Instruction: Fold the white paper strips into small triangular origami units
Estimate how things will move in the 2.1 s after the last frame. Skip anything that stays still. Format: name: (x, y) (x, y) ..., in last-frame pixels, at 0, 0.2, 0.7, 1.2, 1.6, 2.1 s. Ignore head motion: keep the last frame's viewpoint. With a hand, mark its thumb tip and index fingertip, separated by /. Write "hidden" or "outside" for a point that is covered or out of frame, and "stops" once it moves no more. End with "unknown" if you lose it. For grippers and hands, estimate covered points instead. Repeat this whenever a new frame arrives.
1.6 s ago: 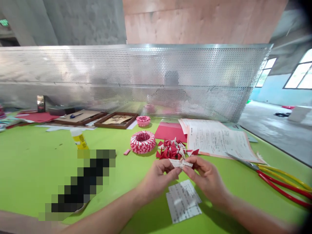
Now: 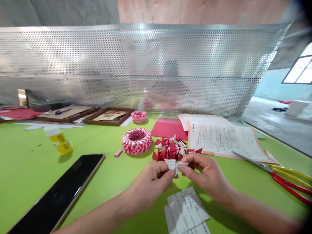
left hand: (178, 172)/(174, 184) (182, 176)/(178, 187) (182, 179)/(180, 190) (186, 178)/(183, 189) (178, 172)/(179, 185) (184, 177)/(185, 178)
right hand: (180, 167)/(181, 169) (181, 169)/(181, 171) (181, 170)/(181, 172) (178, 173)/(181, 176) (184, 167)/(181, 175) (191, 169)/(182, 169)

